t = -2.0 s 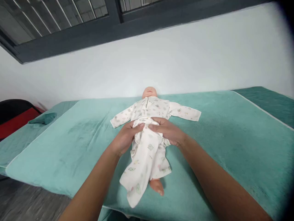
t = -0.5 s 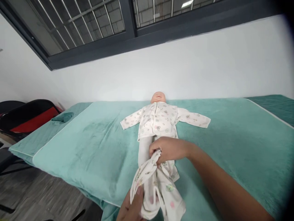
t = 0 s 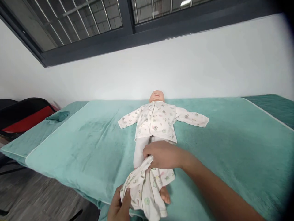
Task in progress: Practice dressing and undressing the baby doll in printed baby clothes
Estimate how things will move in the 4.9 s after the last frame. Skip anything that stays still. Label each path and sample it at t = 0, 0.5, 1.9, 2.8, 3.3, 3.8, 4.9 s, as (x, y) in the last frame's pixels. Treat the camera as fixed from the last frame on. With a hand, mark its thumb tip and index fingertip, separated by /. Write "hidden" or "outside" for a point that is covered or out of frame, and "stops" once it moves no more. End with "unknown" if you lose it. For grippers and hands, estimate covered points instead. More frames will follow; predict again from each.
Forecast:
printed baby pants: (149, 184) (147, 174) (151, 158) (151, 158) (149, 159) (150, 155) (154, 145)
printed baby shirt: (157, 120) (157, 120) (157, 114) (158, 120) (155, 117) stops
baby doll: (155, 136) (154, 135) (154, 130) stops
right hand: (149, 168)/(149, 164) (145, 163)/(149, 156) (157, 129)/(159, 129) (204, 128)/(206, 135) (165, 148)/(165, 144) (167, 133)/(166, 133) (166, 111)/(170, 119)

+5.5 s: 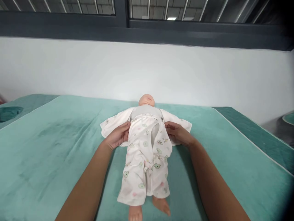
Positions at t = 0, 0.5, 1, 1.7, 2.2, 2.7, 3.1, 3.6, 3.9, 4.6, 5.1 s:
printed baby pants: (147, 157) (151, 158) (154, 159) (147, 158) (153, 159) (150, 159) (152, 160) (149, 157) (151, 155) (150, 155) (149, 154)
left hand: (132, 124)/(134, 126) (133, 129)/(136, 124) (137, 129)/(141, 123) (137, 128)/(141, 121) (136, 129)/(142, 125) (136, 129)/(142, 127) (138, 130)/(144, 128) (136, 128)/(141, 125) (137, 126)/(141, 123) (132, 117)/(133, 121) (131, 115)/(134, 115)

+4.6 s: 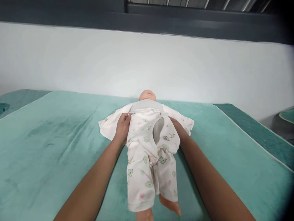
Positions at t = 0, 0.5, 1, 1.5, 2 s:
printed baby pants: (151, 155) (150, 154) (150, 155) (148, 153) (149, 148)
left hand: (132, 115)/(132, 118) (131, 112)/(133, 112) (135, 111)/(136, 113) (137, 105)/(135, 110) (137, 103)/(135, 107)
right hand: (162, 122)/(159, 121) (162, 120)/(163, 119) (163, 115)/(162, 114) (156, 112)/(156, 112) (153, 103)/(156, 105)

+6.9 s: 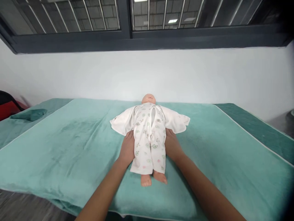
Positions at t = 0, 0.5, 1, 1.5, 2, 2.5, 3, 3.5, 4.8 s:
printed baby pants: (149, 139) (151, 139) (149, 142) (149, 142) (149, 145) (151, 147) (148, 147) stops
printed baby shirt: (149, 119) (149, 119) (149, 119) (149, 119) (149, 119) (149, 119) (149, 123) stops
left hand: (142, 143)/(144, 133) (140, 136)/(141, 133) (131, 145)/(133, 149) (132, 172)/(133, 162) (131, 182)/(130, 184) (131, 150)/(133, 144) (133, 143)/(135, 143) (120, 129)/(118, 127) (149, 123)/(151, 126)
right hand: (160, 138)/(157, 131) (158, 140)/(155, 132) (160, 144)/(158, 146) (171, 166)/(167, 162) (167, 184)/(163, 178) (172, 186)/(173, 190) (169, 141)/(165, 142) (182, 130)/(186, 129) (157, 104)/(156, 105)

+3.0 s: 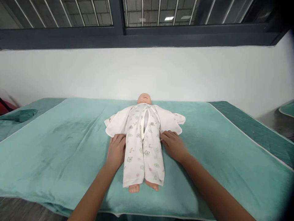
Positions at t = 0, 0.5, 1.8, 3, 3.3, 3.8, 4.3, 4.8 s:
left hand: (127, 143)/(130, 143) (114, 129)/(113, 127) (143, 122)/(145, 126) (143, 101)/(143, 102) (143, 101)/(143, 101) (143, 102)/(141, 100) (141, 106)/(141, 105) (141, 112)/(143, 111)
right hand: (164, 140)/(160, 141) (177, 129)/(180, 127) (151, 103)/(151, 104) (146, 101)/(144, 102) (143, 104)/(143, 104) (141, 108)/(141, 103) (142, 116)/(146, 112) (145, 112)/(146, 116)

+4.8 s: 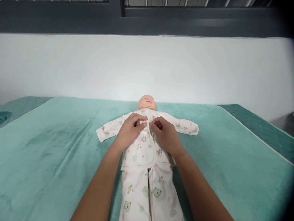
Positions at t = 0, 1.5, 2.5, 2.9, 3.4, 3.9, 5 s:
left hand: (146, 122)/(149, 121) (150, 121)/(148, 118) (143, 117)/(148, 109) (143, 118)/(150, 110) (143, 119)/(148, 110) (148, 131)/(148, 134) (143, 130)/(141, 132)
right hand: (152, 123)/(152, 127) (147, 127)/(148, 123) (152, 120)/(147, 113) (152, 120)/(147, 115) (151, 119)/(148, 110) (152, 134)/(157, 139) (153, 139)/(155, 141)

